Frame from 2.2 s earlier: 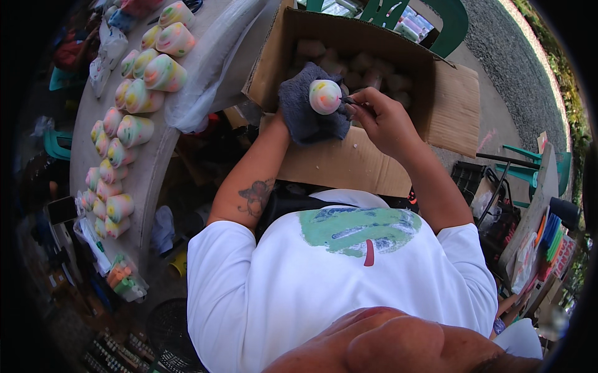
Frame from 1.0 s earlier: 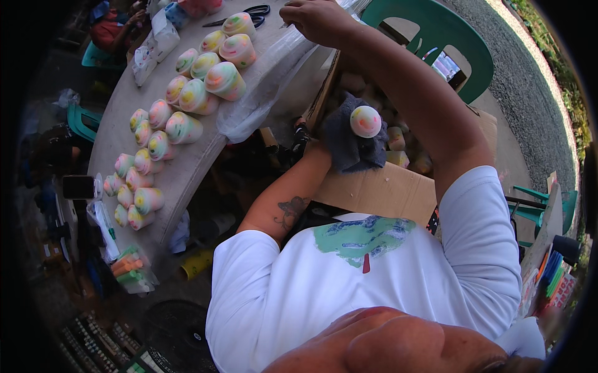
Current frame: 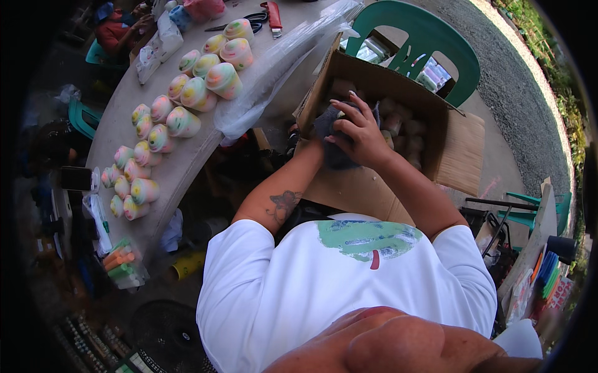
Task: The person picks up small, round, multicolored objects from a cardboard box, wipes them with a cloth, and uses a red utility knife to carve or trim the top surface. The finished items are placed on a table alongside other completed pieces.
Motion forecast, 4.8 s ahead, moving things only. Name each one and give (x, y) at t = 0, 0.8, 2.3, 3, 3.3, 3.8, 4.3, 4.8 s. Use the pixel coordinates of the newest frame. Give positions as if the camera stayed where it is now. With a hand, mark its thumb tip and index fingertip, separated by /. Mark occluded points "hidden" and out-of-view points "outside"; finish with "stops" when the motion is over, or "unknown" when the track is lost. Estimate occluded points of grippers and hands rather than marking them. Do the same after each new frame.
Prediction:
pastel swirled cupcake-shaped candle: (348, 114) (336, 84) hidden hidden hidden hidden hidden hidden
pastel swirled cupcake-shaped candle: hidden hidden hidden hidden (387, 109) (366, 102) (355, 120) (359, 123)
dark blue-gray cloth: (335, 138) (351, 137) (343, 135) (341, 133) (338, 135) (352, 127) (344, 134) (349, 136)
left hand: (370, 131)/(369, 114) (375, 137)/(374, 123) (365, 147)/(370, 133) (362, 141)/(364, 134) (357, 135)/(360, 127) (385, 123)/(377, 104) (369, 120)/(366, 103) (367, 129)/(363, 114)
right hand: (332, 130)/(341, 121) (329, 73)/(331, 56) (397, 132)/(393, 120) (390, 131)/(381, 118) (382, 117)/(383, 96) (397, 93)/(373, 100) (360, 112)/(360, 107) (371, 108)/(363, 112)

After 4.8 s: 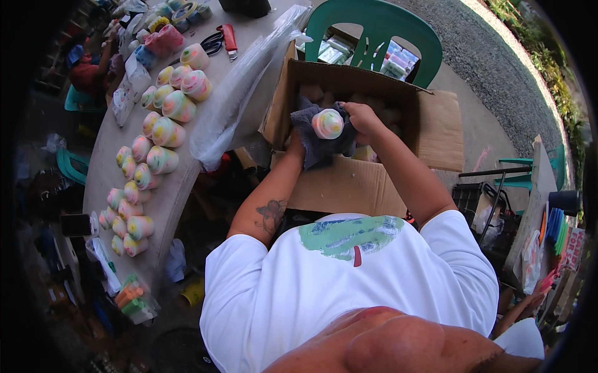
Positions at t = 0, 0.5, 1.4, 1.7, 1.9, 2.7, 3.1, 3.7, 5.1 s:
pastel swirled cupcake-shaped candle: (327, 124) (323, 118) (314, 115) (315, 117) (312, 116) (309, 114) (314, 119) (314, 121) (318, 125)
dark blue-gray cloth: (320, 139) (311, 140) (311, 140) (312, 142) (311, 142) (307, 140) (312, 142) stops
red utility knife: (229, 40) (229, 40) (371, 76) (379, 133) (366, 136) (353, 143) (362, 129) (357, 136) (358, 126)
left hand: (336, 129)/(329, 115) (316, 111)/(326, 111) (298, 102)/(322, 112) (309, 105)/(328, 112) (303, 108)/(320, 111) (300, 110)/(314, 109) (318, 115)/(328, 117) (333, 133)/(325, 113) (340, 133)/(327, 119)
right hand: (336, 107)/(330, 112) (254, 34)/(262, 31) (364, 57)/(353, 56) (377, 147)/(374, 128) (368, 154)/(361, 132) (353, 162)/(351, 150) (366, 145)/(364, 127) (358, 146)/(358, 130) (360, 137)/(359, 119)

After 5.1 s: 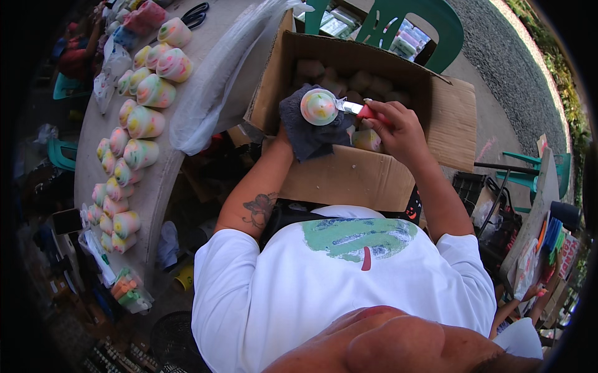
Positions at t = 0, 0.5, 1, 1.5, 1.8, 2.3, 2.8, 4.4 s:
pastel swirled cupcake-shaped candle: (319, 106) (321, 107) (334, 115) (337, 103) (319, 99) stops
red utility knife: (365, 112) (368, 109) (373, 87) (358, 90) (357, 91) (362, 114) (366, 107) (363, 109)
left hand: (344, 118)/(330, 100) (348, 124)/(334, 104) (358, 135)/(350, 117) (327, 97)/(346, 94) (306, 88)/(331, 90) (306, 88)/(327, 90) (315, 93)/(328, 90) (316, 96)/(327, 90)
right hand: (366, 124)/(367, 104) (370, 121)/(369, 99) (370, 99)/(371, 78) (339, 125)/(341, 85) (346, 105)/(348, 83) (359, 124)/(362, 105) (364, 118)/(366, 100) (358, 119)/(358, 96)

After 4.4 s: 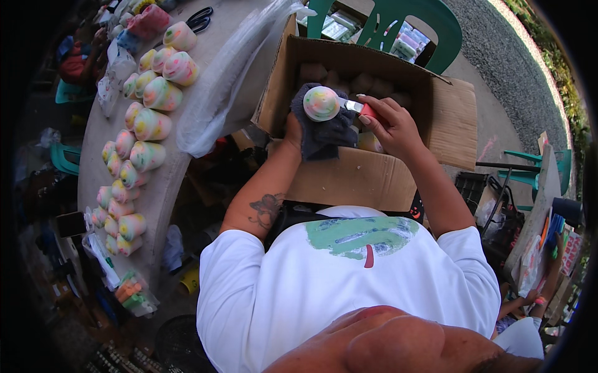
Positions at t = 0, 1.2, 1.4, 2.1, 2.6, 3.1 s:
pastel swirled cupcake-shaped candle: (321, 104) (335, 122) (335, 115) (317, 102) (321, 103) (328, 109)
red utility knife: (366, 110) (368, 101) (367, 85) (361, 92) (367, 112) (369, 103)
left hand: (320, 98)/(330, 93) (331, 102)/(345, 105) (336, 104)/(350, 101) (309, 90)/(332, 90) (309, 91)/(328, 88) (316, 93)/(337, 92)
right hand: (362, 120)/(361, 98) (371, 110)/(366, 87) (360, 126)/(348, 78) (353, 112)/(355, 81) (369, 123)/(368, 102) (371, 112)/(368, 94)

